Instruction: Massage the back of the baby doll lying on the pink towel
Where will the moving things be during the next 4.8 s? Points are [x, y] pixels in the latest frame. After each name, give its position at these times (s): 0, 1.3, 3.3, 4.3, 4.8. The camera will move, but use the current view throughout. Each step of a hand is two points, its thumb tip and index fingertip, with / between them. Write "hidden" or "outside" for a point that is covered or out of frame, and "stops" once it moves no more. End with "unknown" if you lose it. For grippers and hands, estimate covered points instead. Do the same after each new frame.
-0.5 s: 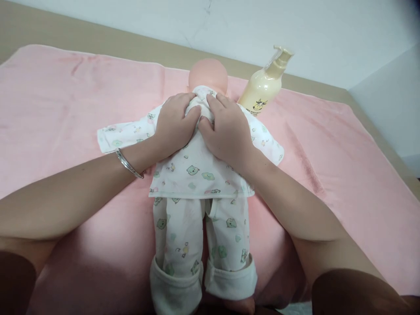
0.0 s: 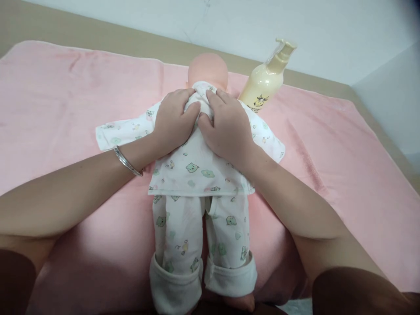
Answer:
left hand: [202, 99]/[193, 114] [196, 105]/[194, 113] [193, 104]/[199, 104] [190, 106]/[199, 102] [190, 104]/[199, 100]
right hand: [201, 111]/[200, 94] [206, 111]/[211, 96] [208, 98]/[203, 91] [203, 111]/[200, 91] [204, 109]/[197, 89]

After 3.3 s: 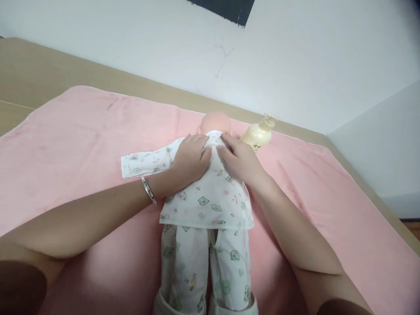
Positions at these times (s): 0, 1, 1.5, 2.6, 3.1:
left hand: [208, 147]/[211, 145] [205, 147]/[211, 143] [205, 146]/[211, 143] [244, 95]/[255, 107] [219, 104]/[234, 109]
right hand: [220, 145]/[215, 137] [215, 152]/[213, 137] [216, 151]/[211, 136] [256, 121]/[253, 113] [254, 121]/[255, 112]

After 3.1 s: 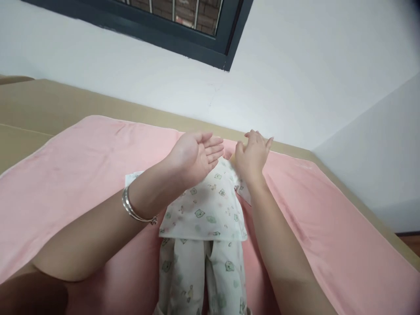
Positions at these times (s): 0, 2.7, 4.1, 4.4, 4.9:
right hand: [242, 143]/[243, 135] [199, 187]/[195, 148] [208, 170]/[204, 158] [206, 175]/[206, 160] [208, 169]/[208, 155]

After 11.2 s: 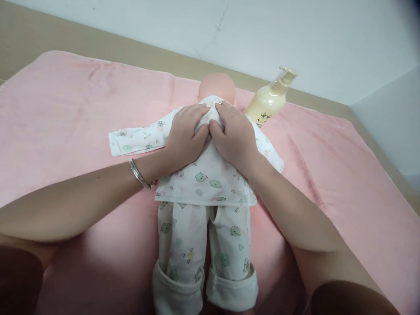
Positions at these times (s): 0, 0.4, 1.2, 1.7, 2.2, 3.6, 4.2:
right hand: [214, 122]/[210, 107] [214, 122]/[210, 106] [213, 122]/[210, 106] [212, 119]/[207, 107] [212, 119]/[208, 105] [216, 120]/[216, 120] [214, 122]/[217, 107]

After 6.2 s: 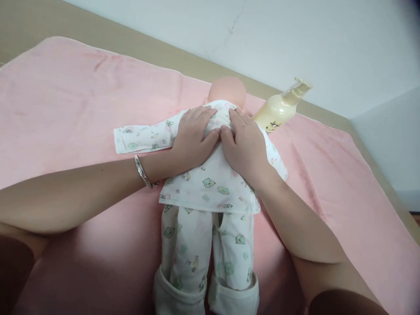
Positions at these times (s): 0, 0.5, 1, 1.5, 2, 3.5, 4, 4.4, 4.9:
right hand: [225, 126]/[224, 110] [224, 126]/[223, 110] [224, 126]/[222, 110] [222, 124]/[221, 112] [225, 125]/[217, 114] [224, 126]/[220, 110] [223, 125]/[221, 110] [225, 126]/[220, 115] [226, 125]/[220, 121]

